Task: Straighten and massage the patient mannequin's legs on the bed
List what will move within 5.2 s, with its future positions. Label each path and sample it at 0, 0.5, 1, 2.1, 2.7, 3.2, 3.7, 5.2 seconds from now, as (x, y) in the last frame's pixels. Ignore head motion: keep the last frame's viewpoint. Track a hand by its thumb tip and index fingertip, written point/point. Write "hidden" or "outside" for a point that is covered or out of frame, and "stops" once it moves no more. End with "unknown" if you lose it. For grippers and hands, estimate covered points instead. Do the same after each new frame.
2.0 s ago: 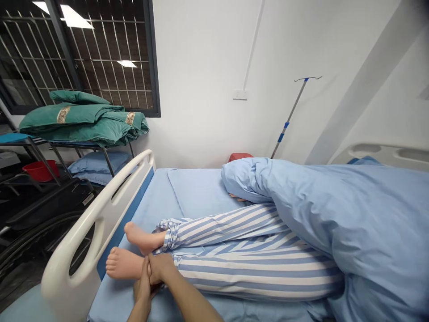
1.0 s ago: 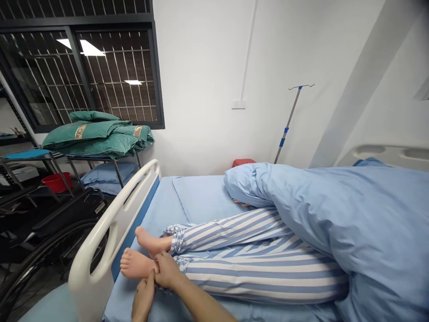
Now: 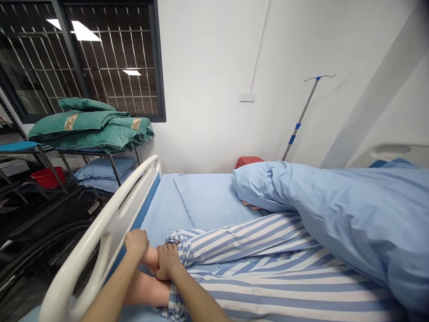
mannequin's left foot: (146, 290) (146, 290) (146, 290) (146, 290) (146, 290) (146, 290) (139, 290) (134, 287)
left hand: (144, 237)/(143, 238) (142, 235)/(141, 238) (141, 241)/(141, 243) (137, 245)/(138, 238) (144, 240)/(141, 243) (146, 236)/(143, 238) (128, 260)/(129, 262) (125, 271)/(126, 270)
right hand: (156, 274)/(159, 251) (156, 274)/(159, 252) (156, 273)/(158, 255) (157, 274)/(158, 255) (157, 274)/(159, 254) (156, 273)/(159, 254) (155, 274)/(157, 253) (148, 312)/(151, 280)

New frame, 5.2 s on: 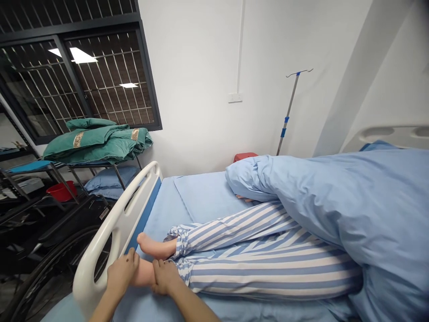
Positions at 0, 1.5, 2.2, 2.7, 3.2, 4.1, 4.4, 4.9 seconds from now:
left hand: (132, 257)/(134, 257) (133, 256)/(133, 260) (141, 250)/(139, 254) (132, 255)/(131, 258) (137, 251)/(138, 254) unknown
right hand: (153, 290)/(155, 266) (154, 291)/(155, 267) (153, 288)/(155, 266) (153, 289)/(154, 268) (154, 289)/(155, 267) (156, 259)/(155, 247) (159, 264)/(160, 245) (158, 264)/(159, 245)

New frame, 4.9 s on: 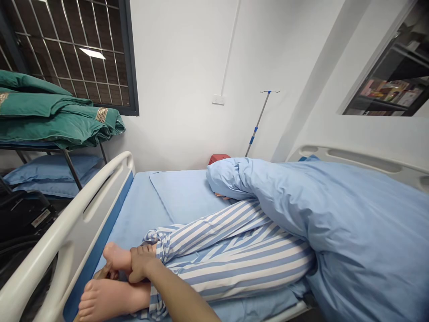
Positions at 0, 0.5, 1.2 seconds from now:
left hand: (95, 295)/(85, 290) (97, 287)/(107, 265) (93, 295)/(89, 289)

